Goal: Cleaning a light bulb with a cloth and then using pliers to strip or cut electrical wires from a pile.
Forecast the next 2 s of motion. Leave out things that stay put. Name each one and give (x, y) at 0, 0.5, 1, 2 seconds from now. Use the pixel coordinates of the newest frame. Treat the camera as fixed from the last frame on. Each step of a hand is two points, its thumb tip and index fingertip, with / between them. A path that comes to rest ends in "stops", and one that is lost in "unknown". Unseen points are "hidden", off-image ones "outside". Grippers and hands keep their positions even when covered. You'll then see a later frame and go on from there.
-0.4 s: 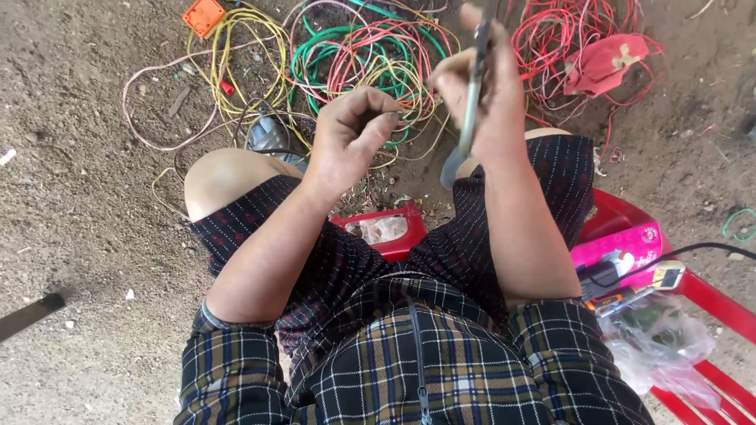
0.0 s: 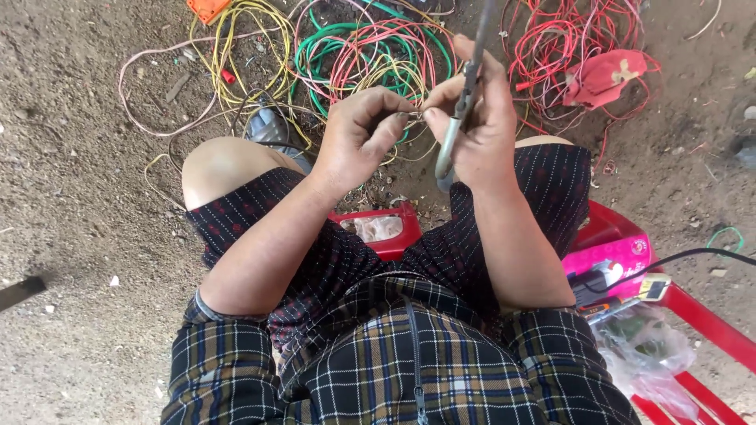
metal scissors with grey handles: (469, 83) (442, 120) (456, 107) (414, 142)
thin dark wire: (412, 114) (405, 110) (379, 89) (341, 59)
left hand: (399, 116)/(408, 114) (400, 103)/(392, 102) (373, 90)/(371, 92) (335, 63)/(326, 64)
right hand: (425, 108)/(458, 44) (414, 117)/(451, 75) (445, 132)/(438, 69) (396, 175)/(405, 117)

